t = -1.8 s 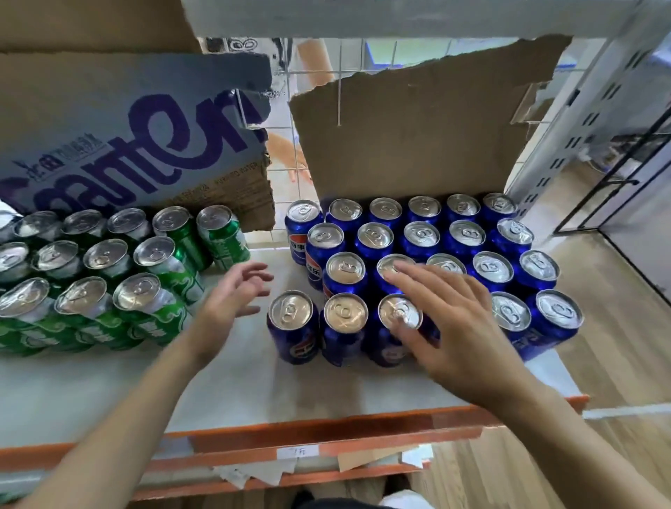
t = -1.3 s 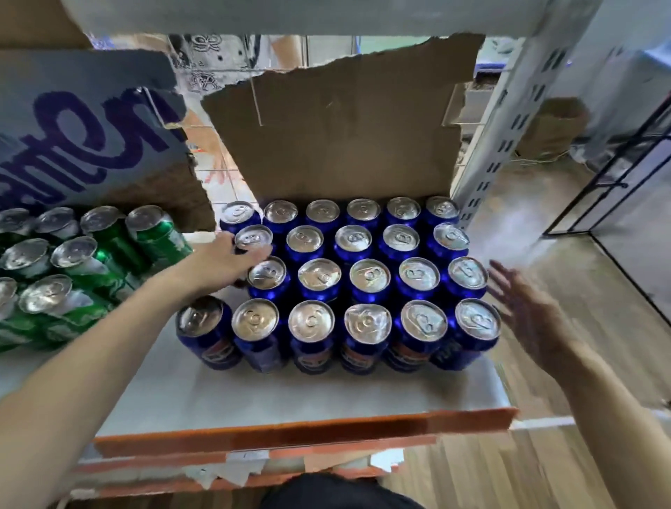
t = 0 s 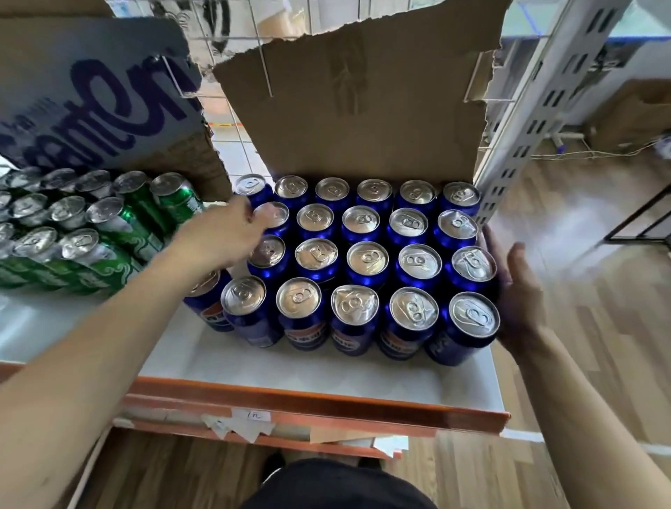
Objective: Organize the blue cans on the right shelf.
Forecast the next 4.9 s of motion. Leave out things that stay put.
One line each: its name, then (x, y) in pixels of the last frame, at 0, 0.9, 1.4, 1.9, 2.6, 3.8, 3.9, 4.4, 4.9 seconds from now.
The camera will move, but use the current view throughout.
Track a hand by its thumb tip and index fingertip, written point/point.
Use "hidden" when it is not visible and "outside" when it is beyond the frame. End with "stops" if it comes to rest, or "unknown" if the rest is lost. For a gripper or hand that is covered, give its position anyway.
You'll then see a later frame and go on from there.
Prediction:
blue Pepsi can: (211, 299) (227, 279) (235, 282) (234, 279) (233, 226) stops
left hand: (266, 203)/(243, 206) (221, 279)/(230, 269) (254, 214)/(245, 175) (219, 293)/(214, 254) (236, 243)/(216, 214) (243, 264)/(264, 249) (244, 264)/(266, 250) (314, 389)/(234, 309) (343, 338)/(292, 299)
right hand: (512, 231)/(477, 222) (514, 286)/(496, 281) (493, 291)/(431, 277) (491, 292)/(431, 278) (481, 290)/(422, 287) (493, 259)/(463, 245) (495, 262)/(465, 247) (460, 354)/(551, 312) (424, 349)/(501, 303)

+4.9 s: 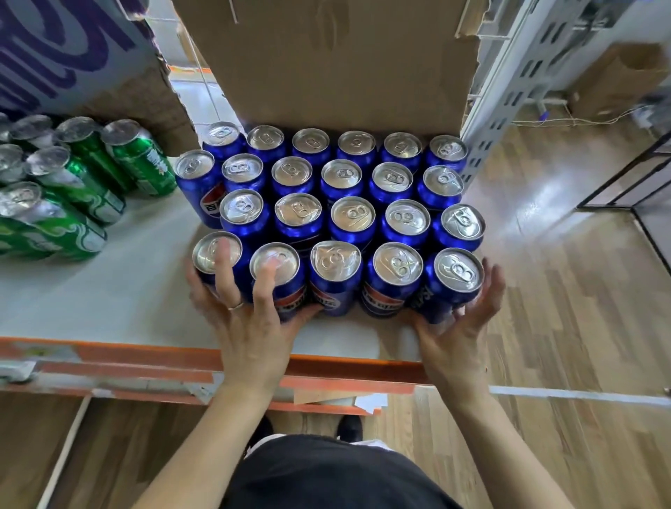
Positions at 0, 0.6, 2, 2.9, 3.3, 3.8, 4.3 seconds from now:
left hand: (323, 300)/(268, 259) (363, 288)/(316, 242) (302, 298)/(207, 246) (191, 231)/(221, 218) (169, 230)/(207, 218) (194, 167)/(213, 171) (193, 172)/(198, 172)
right hand: (406, 310)/(485, 261) (425, 311)/(475, 260) (389, 309)/(488, 261) (487, 215)/(465, 204) (501, 205)/(472, 196) (490, 177)/(453, 168) (480, 175)/(452, 167)

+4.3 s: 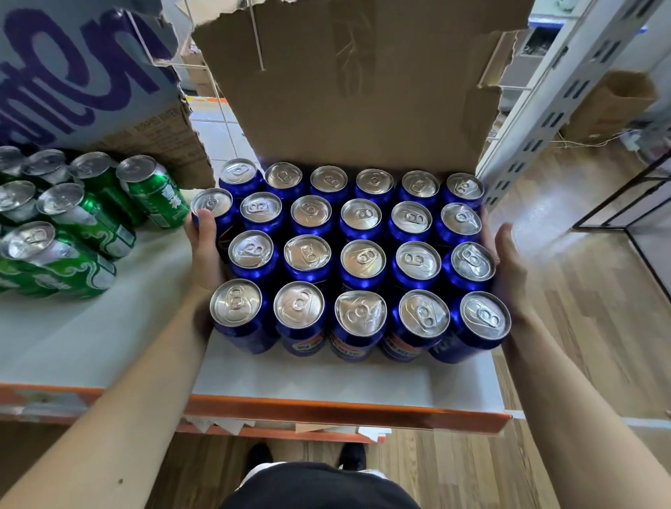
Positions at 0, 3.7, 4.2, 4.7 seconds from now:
left hand: (210, 209)/(212, 206) (180, 194)/(216, 204) unknown

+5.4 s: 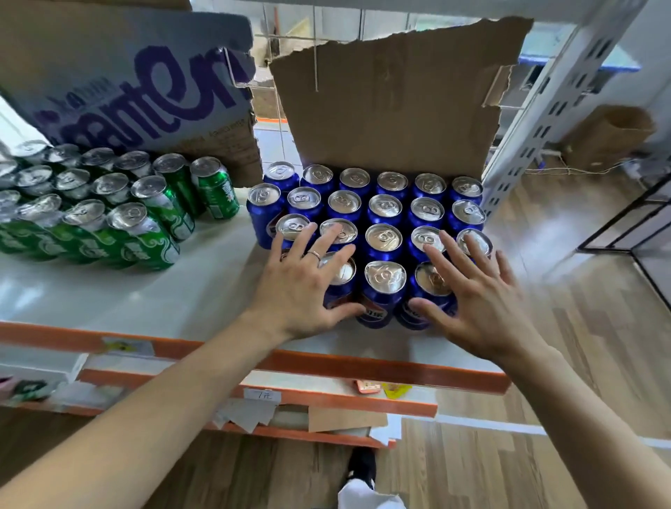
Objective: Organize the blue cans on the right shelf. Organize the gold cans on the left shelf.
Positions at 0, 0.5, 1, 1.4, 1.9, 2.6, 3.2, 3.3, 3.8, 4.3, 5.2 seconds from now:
left hand: (360, 306)/(346, 248) outside outside outside outside outside outside outside outside outside outside
right hand: (414, 300)/(428, 244) (21, 352)/(83, 265) outside outside outside outside outside outside outside outside outside

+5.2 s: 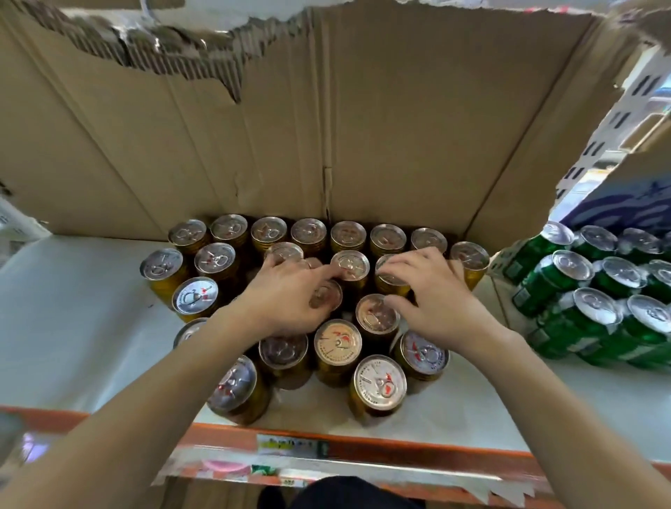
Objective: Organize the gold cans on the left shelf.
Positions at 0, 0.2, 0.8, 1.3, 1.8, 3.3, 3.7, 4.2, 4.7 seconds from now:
gold can: (325, 299) (320, 299) (313, 302) (299, 276) (299, 273) hidden (308, 271) stops
gold can: (283, 257) (283, 257) (281, 269) (265, 268) stops
gold can: (421, 359) (421, 359) (421, 359) (421, 359) (421, 359) (421, 359) (417, 347) (423, 359) (439, 325)
left hand: (336, 299)/(342, 260) (335, 308)/(326, 257) (286, 276)/(272, 242) (260, 277)/(264, 241) (267, 277)/(266, 237) (163, 304)/(178, 286) (292, 318)/(310, 288) (403, 335)/(398, 292) (407, 337)/(397, 299)
right hand: (383, 290)/(374, 261) (344, 276)/(341, 242) (315, 308)/(293, 273) (293, 277)/(295, 241) (294, 276)/(303, 223) (244, 281)/(240, 261) (410, 338)/(400, 302) (426, 378)/(427, 312) (437, 331)/(448, 294)

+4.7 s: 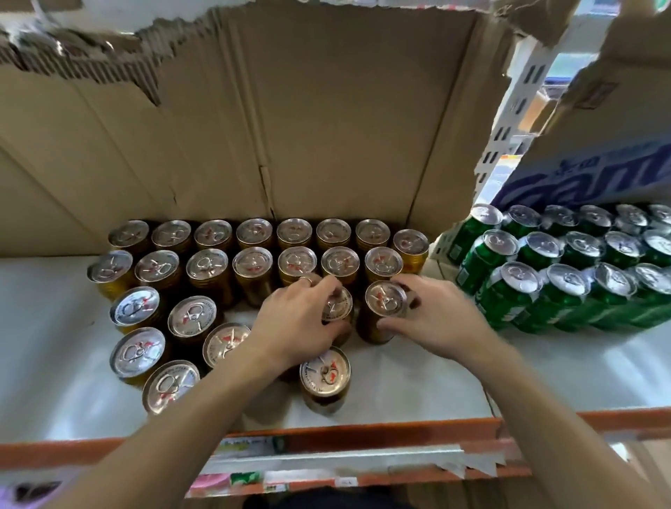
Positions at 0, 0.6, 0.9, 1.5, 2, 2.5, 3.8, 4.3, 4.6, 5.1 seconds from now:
gold can: (410, 251) (422, 253) (394, 230) (293, 279) (282, 319) hidden (266, 312) hidden hidden hidden
gold can: (335, 311) (337, 309) (337, 309) (337, 309) (337, 309) (337, 309) hidden (332, 311) (322, 313) hidden
gold can: (228, 347) (237, 350) (242, 351) (271, 347) (165, 295) (10, 303) (95, 318) stops
gold can: hidden (289, 334) (277, 351) (277, 351) (277, 351) (277, 351) (277, 351) (289, 302) (282, 301) (319, 305)
gold can: (195, 324) (195, 324) (195, 324) (195, 324) (189, 324) (182, 324) (188, 310) stops
left hand: (350, 324)/(341, 289) (332, 334)/(310, 291) (274, 372)/(272, 302) (272, 365)/(270, 304) (148, 325)/(144, 266) (15, 325)/outside (105, 383)/(164, 330) (269, 319)/(248, 280) (272, 313)/(258, 279) (319, 325)/(295, 283)
right hand: (378, 314)/(389, 279) (416, 270)/(425, 228) (383, 260)/(399, 198) (292, 307)/(292, 239) (277, 336)/(267, 280) (162, 310)/(146, 273) (260, 327)/(268, 272) (318, 316)/(334, 262) (309, 319)/(321, 275) (359, 323)/(390, 271)

